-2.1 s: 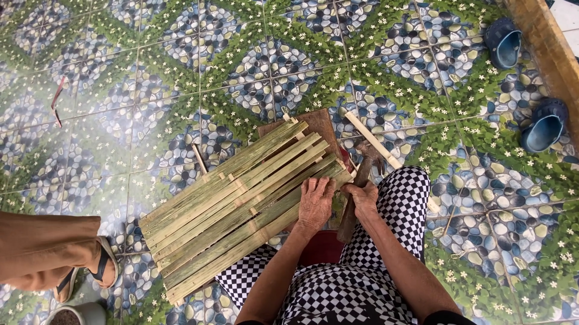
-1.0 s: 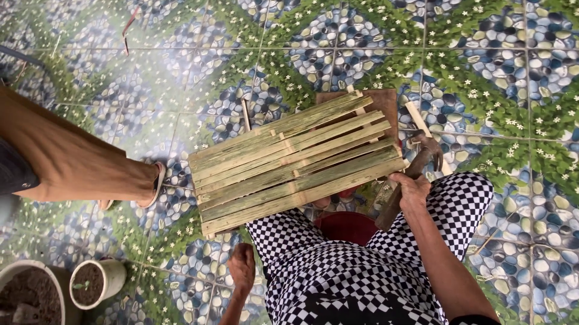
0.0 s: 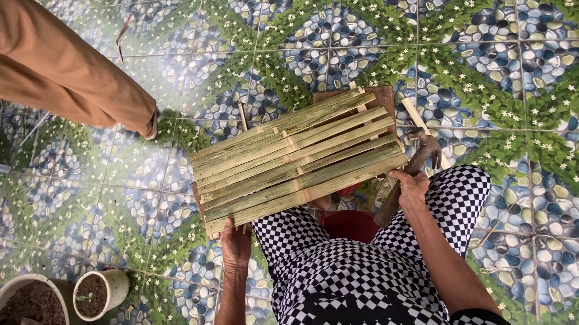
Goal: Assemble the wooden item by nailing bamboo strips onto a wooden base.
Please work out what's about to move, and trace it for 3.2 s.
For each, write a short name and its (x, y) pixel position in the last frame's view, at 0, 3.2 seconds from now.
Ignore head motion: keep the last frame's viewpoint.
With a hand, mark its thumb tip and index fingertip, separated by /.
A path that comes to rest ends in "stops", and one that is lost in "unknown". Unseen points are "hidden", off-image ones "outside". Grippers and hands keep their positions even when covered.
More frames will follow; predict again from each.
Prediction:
claw hammer with wooden handle: (407, 175) (412, 160)
bamboo slat panel: (297, 162) (309, 149)
brown wooden board with loose nails: (201, 200) (231, 226)
left hand: (229, 221)/(234, 217) (255, 238)/(245, 222)
right hand: (403, 170)/(403, 181) (428, 168)/(419, 157)

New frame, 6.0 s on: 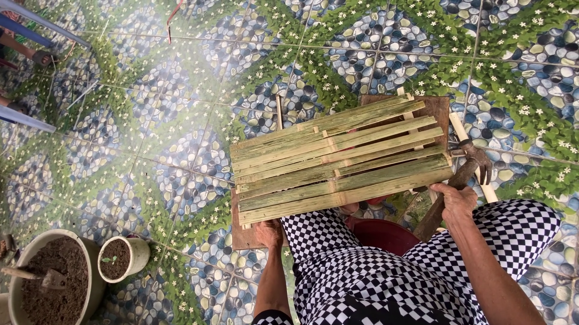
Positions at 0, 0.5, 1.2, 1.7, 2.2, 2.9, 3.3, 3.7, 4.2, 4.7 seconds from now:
bamboo slat panel: (337, 161) (339, 161) (335, 163) (335, 161) (330, 158) (326, 167) (325, 168) (332, 167) stops
left hand: (272, 216)/(273, 227) (276, 219)/(275, 228) (272, 218)/(269, 224) (269, 214)/(269, 223) (266, 228)/(270, 223) (271, 237)/(272, 236) (242, 225)/(242, 212) (244, 222)/(242, 217) (244, 234)/(241, 232) (205, 226)/(199, 227)
right hand: (467, 198)/(462, 181) (436, 190)/(441, 191) (436, 190)/(453, 193) (426, 183)/(444, 186) (430, 177)/(433, 182) (424, 180)/(449, 191) (430, 183)/(440, 195) (429, 185)/(443, 194) stops

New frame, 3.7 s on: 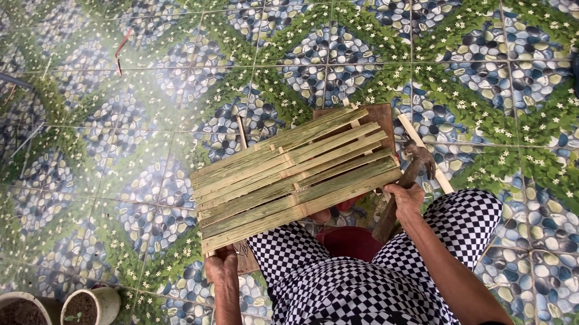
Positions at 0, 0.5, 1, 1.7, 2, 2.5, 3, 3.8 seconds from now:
claw hammer with wooden handle: (404, 187) (405, 189) (403, 188) (392, 191) (391, 193) (401, 192) (413, 197) (413, 246)
bamboo slat panel: (292, 181) (294, 181) (291, 181) (280, 186) stops
left hand: (211, 250)/(209, 245) (213, 262)/(209, 260) (167, 262)/(160, 265) (315, 199)/(319, 199) (339, 196)/(340, 201) (365, 214)/(366, 216) (371, 220)/(375, 219) (372, 218)/(376, 219)
right hand: (383, 185)/(396, 191) (385, 186)/(401, 188) (383, 186)/(399, 191) (380, 189)/(392, 189) (377, 190)/(389, 190) (384, 187)/(401, 184) (392, 190)/(403, 192) (395, 238)/(411, 223)

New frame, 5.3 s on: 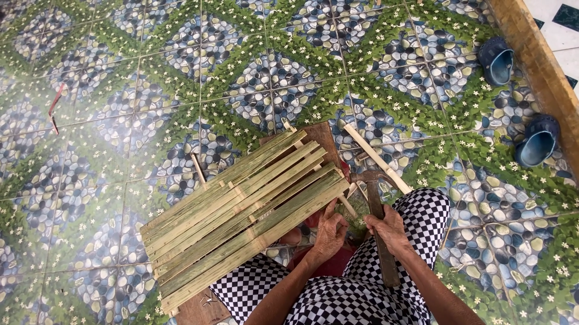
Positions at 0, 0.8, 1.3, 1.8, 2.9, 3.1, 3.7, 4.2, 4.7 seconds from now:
claw hammer with wooden handle: (380, 223) (364, 203) (368, 205) (369, 204) (364, 188) (372, 192) (380, 220) (380, 216) (368, 209)
left hand: (341, 227)/(346, 226) (324, 195)/(325, 198) (312, 177)/(311, 174) (311, 177)/(311, 172) (311, 177)/(310, 176) (314, 177)/(314, 177) (337, 190)/(337, 193) (340, 221)/(342, 223) (321, 194)/(325, 194)
right hand: (363, 215)/(379, 209) (350, 197)/(364, 190) (355, 198)/(369, 192) (352, 199)/(364, 193) (348, 189)/(356, 182) (354, 192)/(362, 185) (367, 215)/(377, 208) (364, 211)/(377, 202) (353, 200)/(366, 196)

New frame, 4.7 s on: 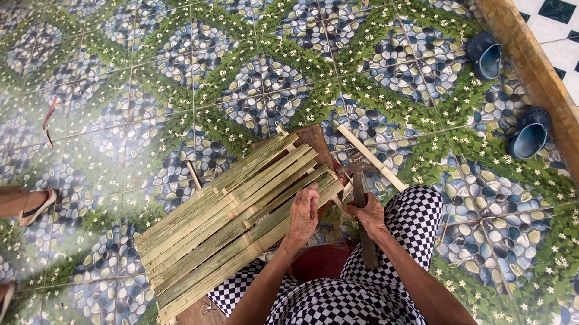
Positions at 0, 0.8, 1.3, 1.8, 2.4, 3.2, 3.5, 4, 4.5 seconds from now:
claw hammer with wooden handle: (363, 210) (328, 220) (314, 220) (304, 225) (297, 228) stops
left hand: (315, 197)/(318, 198) (316, 190)/(317, 192) (293, 191)/(295, 192) (284, 200)/(286, 201) (275, 201)/(276, 203) stops
right hand: (348, 201)/(361, 197) (324, 205)/(320, 216) (316, 195)/(315, 199) (310, 177)/(322, 168) (321, 175)/(326, 171) (306, 174)/(322, 166) (308, 178)/(325, 172) (309, 179)/(325, 170) (313, 178)/(328, 165)

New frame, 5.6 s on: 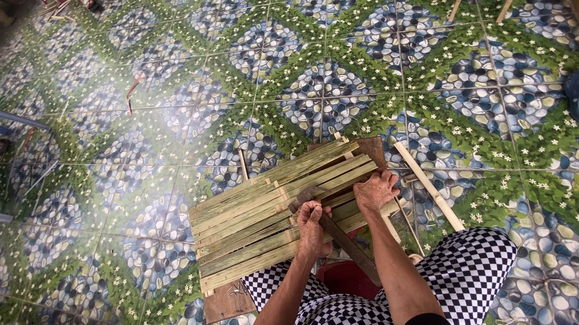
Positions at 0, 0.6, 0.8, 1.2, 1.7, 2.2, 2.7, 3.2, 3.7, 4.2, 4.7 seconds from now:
right hand: (361, 184)/(372, 179) (358, 183)/(371, 182) (364, 180)/(373, 181) (359, 185)/(371, 183) (363, 184)/(370, 184) (362, 184)/(370, 185) (359, 186)/(369, 184) (357, 187)/(370, 181) (370, 173)/(382, 168) (343, 161)/(353, 153) (344, 155)/(354, 141)

